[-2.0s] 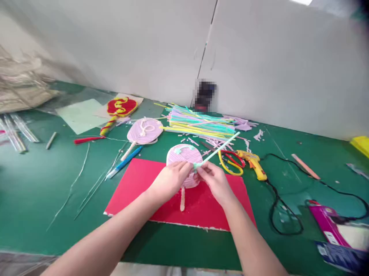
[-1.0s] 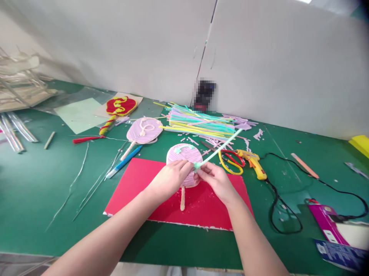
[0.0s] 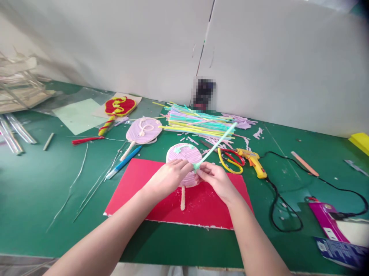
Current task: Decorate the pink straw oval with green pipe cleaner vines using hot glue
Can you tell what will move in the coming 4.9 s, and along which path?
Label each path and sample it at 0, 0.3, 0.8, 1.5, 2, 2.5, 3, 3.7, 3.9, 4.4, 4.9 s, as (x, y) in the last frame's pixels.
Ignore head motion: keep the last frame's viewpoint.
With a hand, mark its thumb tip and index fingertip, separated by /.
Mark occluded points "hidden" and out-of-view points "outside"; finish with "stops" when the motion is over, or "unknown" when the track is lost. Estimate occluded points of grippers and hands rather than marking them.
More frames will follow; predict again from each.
green pipe cleaner with flower-shaped end: (213, 148) (210, 145) (213, 147) (220, 150) (211, 149) (210, 149) (204, 148) (209, 150) (219, 159) (217, 157) (224, 161)
right hand: (196, 170)/(196, 172) (196, 170)/(195, 170) (194, 169)/(194, 171) (200, 167)/(195, 171) (196, 167)/(195, 170) (195, 168)/(197, 168) (193, 172)/(197, 170) (200, 169)/(197, 167) (205, 173)/(198, 168) (199, 174)/(197, 170) (196, 171)/(199, 169)

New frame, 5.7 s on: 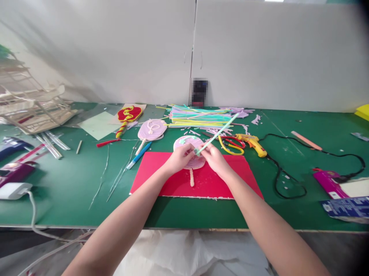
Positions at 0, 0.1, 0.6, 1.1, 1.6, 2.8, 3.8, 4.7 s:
green pipe cleaner with flower-shaped end: (215, 136) (213, 136) (219, 134) (218, 135) (223, 134) (224, 150) (219, 144) (218, 144)
right hand: (197, 148)/(198, 148) (198, 148)/(197, 148) (197, 150)/(199, 151) (199, 149)/(198, 149) (200, 149)/(200, 149) (199, 156)/(198, 150) (199, 155)/(203, 148) (200, 158)/(202, 147)

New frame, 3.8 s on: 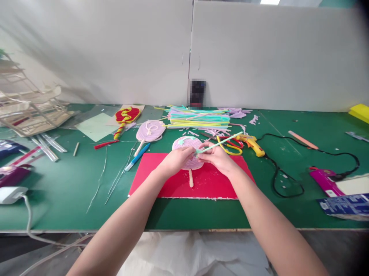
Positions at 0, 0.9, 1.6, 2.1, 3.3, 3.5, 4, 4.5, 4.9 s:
green pipe cleaner with flower-shaped end: (217, 144) (216, 144) (216, 144) (218, 145) (220, 146) (221, 146) (220, 139) (199, 123) (199, 125)
left hand: (191, 155)/(191, 160) (193, 157)/(190, 161) (195, 159)/(191, 164) (194, 153)/(191, 159) (191, 146)/(187, 153) (196, 154)/(190, 161) (193, 150)/(191, 155) stops

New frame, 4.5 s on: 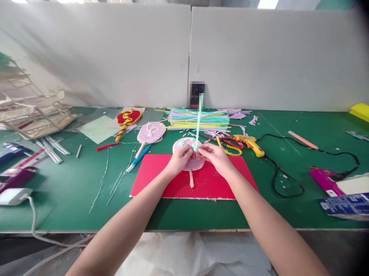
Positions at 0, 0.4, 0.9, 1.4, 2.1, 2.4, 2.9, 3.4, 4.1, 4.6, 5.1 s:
green pipe cleaner with flower-shaped end: (198, 124) (199, 126) (197, 127) (205, 125) (209, 128) (208, 126) (197, 122) (191, 121) (189, 120) (197, 123) (192, 129)
right hand: (198, 150)/(199, 149) (197, 153)/(198, 152) (200, 148)/(199, 148) (198, 149)/(200, 147) (197, 152)/(196, 151) (196, 150)/(197, 151) (195, 149)/(197, 150) (196, 149)/(197, 150) (199, 145)/(196, 148) (197, 149)/(198, 150) (192, 155)/(194, 156)

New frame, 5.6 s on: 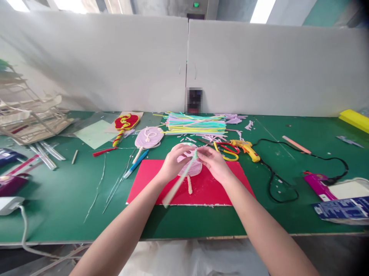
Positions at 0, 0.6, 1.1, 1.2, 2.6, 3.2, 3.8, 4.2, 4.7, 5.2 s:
green pipe cleaner with flower-shaped end: (183, 176) (180, 171) (191, 157) (191, 156) (184, 162) (206, 155) (196, 165) (186, 175) (201, 154) (212, 154)
pink oval fan with green decoration: (187, 159) (187, 159) (187, 159) (187, 159) (187, 159) (187, 159) (187, 159) (187, 159) (185, 166) (192, 168)
left hand: (192, 157)/(195, 151) (192, 156)/(190, 157) (189, 156)/(187, 161) (188, 155)/(187, 161) (174, 149)/(176, 153) (173, 151)/(175, 148) (169, 157)/(171, 153) (177, 159)/(179, 159) (171, 155)/(172, 149) (178, 157)/(181, 154)
right hand: (198, 155)/(199, 151) (199, 150)/(196, 152) (194, 154)/(192, 156) (194, 153)/(192, 156) (198, 149)/(198, 152) (228, 157)/(227, 158) (214, 175)/(216, 180) (196, 185)/(200, 191) (215, 169)/(216, 174) (224, 168)/(227, 171)

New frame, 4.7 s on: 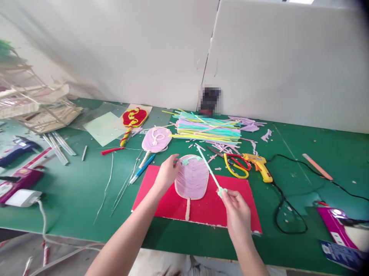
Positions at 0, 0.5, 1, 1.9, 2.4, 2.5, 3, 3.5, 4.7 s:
green pipe cleaner with flower-shaped end: (210, 169) (222, 170) (219, 167) (199, 189) (189, 191) (186, 192) (185, 197) (185, 195) (198, 192)
pink oval fan with green decoration: (191, 177) (199, 182) stops
left hand: (178, 163)/(179, 155) (185, 167)/(188, 163) (185, 167)/(187, 163) (191, 170)/(188, 166) (189, 170)/(188, 169) (188, 172)/(187, 172) (185, 176)/(185, 179) (187, 175)/(187, 177) (188, 177)/(191, 175)
right hand: (223, 192)/(223, 194) (232, 190)/(235, 191) (231, 187)/(232, 187) (209, 208)/(211, 213) (198, 213)/(201, 219) (197, 212)/(202, 217) (202, 209)/(206, 212) (200, 206)/(204, 209) (214, 197)/(218, 200)

